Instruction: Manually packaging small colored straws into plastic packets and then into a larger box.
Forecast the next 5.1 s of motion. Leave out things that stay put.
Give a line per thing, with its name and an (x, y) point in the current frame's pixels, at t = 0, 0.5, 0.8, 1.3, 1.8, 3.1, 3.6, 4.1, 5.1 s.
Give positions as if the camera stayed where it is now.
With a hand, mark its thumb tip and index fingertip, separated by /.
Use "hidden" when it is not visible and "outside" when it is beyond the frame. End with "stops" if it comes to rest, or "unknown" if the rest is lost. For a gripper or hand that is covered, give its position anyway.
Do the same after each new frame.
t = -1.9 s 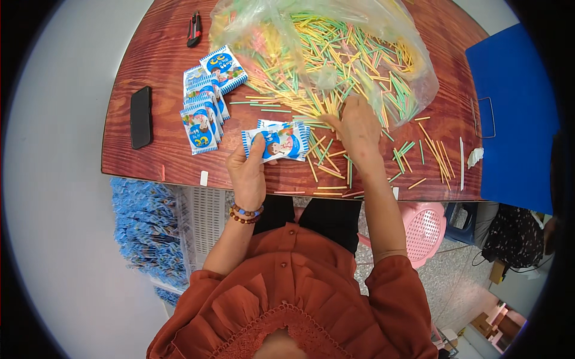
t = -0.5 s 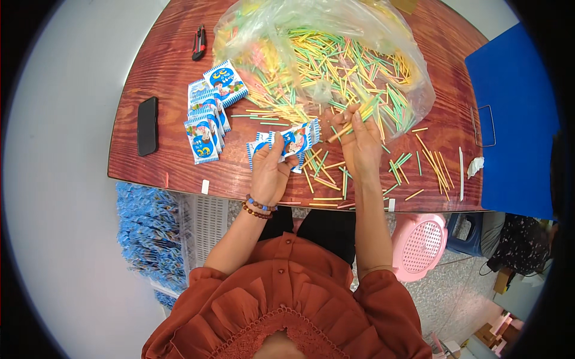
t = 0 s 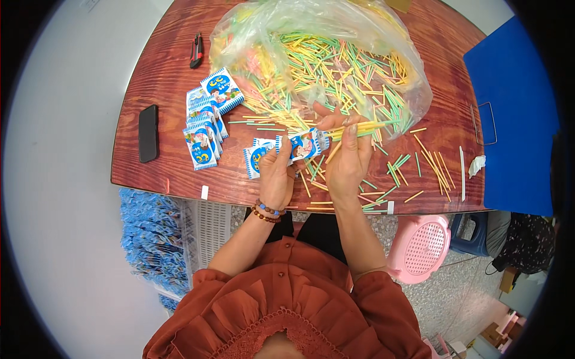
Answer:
blue and white printed packet: (303, 145) (307, 130) (307, 124) (298, 118) (276, 126) (200, 150) stops
blue and white printed packet: (261, 161) (261, 161) (261, 161) (261, 161) (261, 161) (265, 151) (286, 155) (286, 155) (291, 153)
bunch of mostly yellow straws: (353, 131) (336, 122) hidden hidden hidden hidden hidden hidden hidden
left hand: (284, 138)/(297, 147) (289, 127)/(305, 126) (290, 124)/(304, 117) (286, 122)/(293, 113) (269, 129)/(275, 120) (262, 147)/(251, 133) (268, 145)/(272, 143) (269, 147)/(273, 141) (277, 144)/(280, 139)
right hand: (353, 125)/(342, 119) (339, 117)/(323, 101) (332, 114)/(326, 83) (320, 116)/(316, 106) (306, 123)/(301, 115) (292, 144)/(291, 145) (304, 149)/(300, 152) (395, 101)/(400, 90) (401, 97)/(397, 100)

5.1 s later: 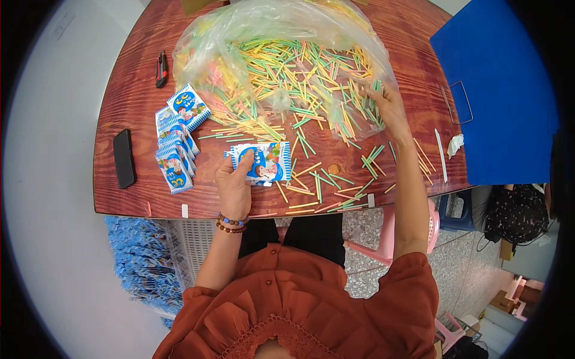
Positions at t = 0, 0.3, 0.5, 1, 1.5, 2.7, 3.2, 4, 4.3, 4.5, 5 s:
blue and white printed packet: (261, 162) (257, 158) (265, 153) (263, 152) (257, 141) (177, 169) (176, 170) (175, 178) stops
blue and white printed packet: hidden hidden hidden hidden (230, 168) (230, 168) (252, 156) (243, 144) (259, 150) (261, 153) (261, 156)
bunch of green straws: (375, 93) (375, 88) (361, 97) (304, 145) hidden hidden hidden hidden hidden hidden hidden
left hand: (248, 154)/(250, 149) (242, 151)/(249, 147) (247, 146)/(254, 144) (247, 144)/(254, 141) (241, 140)/(251, 132) (187, 182)/(163, 174) (184, 181)/(159, 176) (239, 145)/(235, 137) (245, 147)/(249, 142) (242, 147)/(248, 144) (243, 149)/(249, 148)
right hand: (368, 89)/(365, 93) (368, 82)/(361, 84) (366, 88)/(356, 84) (310, 139)/(300, 128) (264, 145)/(276, 112) (182, 159)/(183, 146) (265, 159)/(271, 147) (262, 143)/(262, 144) (278, 143)/(278, 148) (284, 144)/(283, 149) (343, 93)/(358, 90)

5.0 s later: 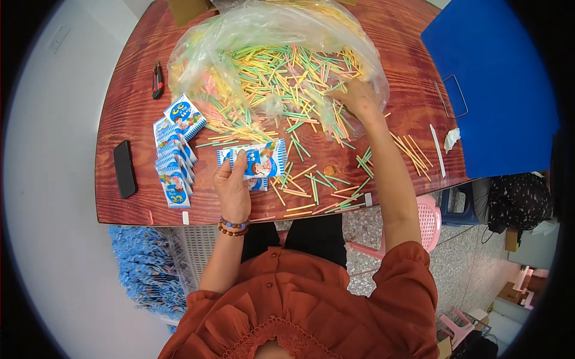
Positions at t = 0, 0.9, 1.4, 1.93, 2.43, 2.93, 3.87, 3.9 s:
blue and white printed packet: (256, 161) (252, 161) (258, 155) (260, 151) (263, 150) (263, 147) (234, 142) (234, 143)
bunch of green and yellow straws: hidden (364, 83) (371, 83) (324, 123) (309, 127) (311, 130) hidden hidden
left hand: (239, 155)/(245, 154) (236, 155)/(243, 156) (239, 151)/(253, 152) (243, 145)/(257, 147) (244, 146)/(260, 146) (244, 144)/(256, 162) (215, 149)/(231, 144) (216, 149)/(232, 145)
right hand: (336, 95)/(351, 91) (359, 92)/(355, 92) (361, 90)/(356, 90) (328, 116)/(322, 110) (301, 123)/(294, 115) (305, 122)/(301, 118) (304, 139)/(308, 134) (305, 142)/(310, 137)

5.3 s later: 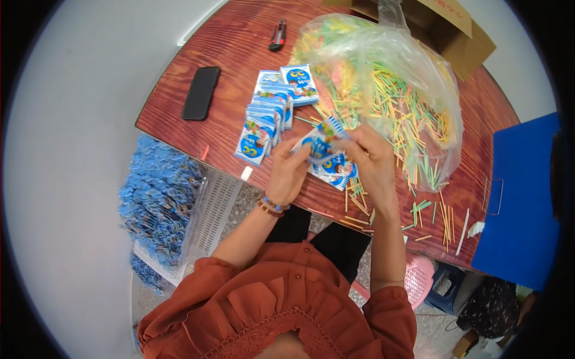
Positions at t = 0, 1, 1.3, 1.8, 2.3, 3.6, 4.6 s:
blue and white printed packet: (322, 141) (253, 149) stops
blue and white printed packet: (335, 165) (344, 161) (340, 163) (334, 151) (335, 157) (324, 152) (330, 153)
left hand: (304, 146)/(311, 138) (258, 156)/(241, 139) (336, 155)/(335, 152) (330, 151)/(327, 143) (329, 148)/(332, 148) (316, 141)/(322, 140) (321, 142)/(328, 141)
right hand: (341, 144)/(336, 138) (354, 155)/(361, 154) (354, 160)/(356, 158) (356, 156)/(354, 154) (353, 162)/(351, 156) (379, 88)/(378, 85) (398, 101)/(395, 98)

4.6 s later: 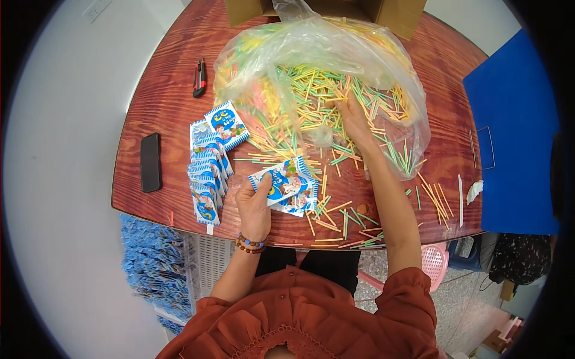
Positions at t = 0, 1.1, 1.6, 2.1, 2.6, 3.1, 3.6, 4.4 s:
blue and white printed packet: (281, 181) (274, 179) (281, 171) (295, 175) (300, 176) (312, 155) (314, 143) (284, 147)
bunch of yellow, green and pink straws: hidden (314, 87) (352, 85) (356, 160) (341, 165) (342, 145) hidden hidden
left hand: (264, 177)/(271, 173) (258, 177)/(264, 172) (262, 168)/(273, 166) (275, 170)/(290, 171) (283, 171)/(295, 169) (295, 152)/(304, 146) (296, 141)/(311, 130) (264, 148)/(282, 136)
right hand: (336, 96)/(334, 94) (306, 87)/(309, 89) (339, 89)/(334, 86) (350, 156)/(345, 147) (333, 167)/(326, 163) (341, 148)/(330, 121) (368, 131)/(347, 113) (291, 148)/(293, 110)

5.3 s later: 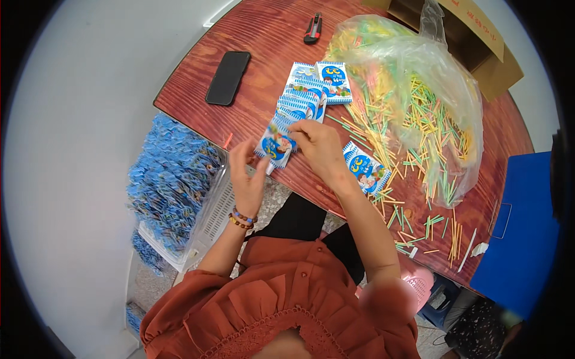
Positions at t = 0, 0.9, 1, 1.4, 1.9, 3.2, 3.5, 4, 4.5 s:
stack of blue and white packets: (295, 115) (288, 117) (287, 121) (274, 135) (224, 176) (188, 203) hidden hidden hidden
left hand: (267, 158)/(255, 141) (300, 142)/(259, 113) (303, 142)/(265, 114) (291, 147)/(252, 122) (243, 182)/(205, 165) (201, 213)/(188, 204) (196, 216)/(182, 209) (183, 211)/(179, 211) (277, 167)/(272, 152)
right hand: (294, 135)/(292, 129) (299, 102)/(304, 98) (299, 106)/(302, 103) (284, 136)/(283, 123) (222, 189)/(222, 162) (200, 206)/(192, 194) (217, 208)/(209, 196) (391, 157)/(391, 154) (379, 166)/(382, 164)

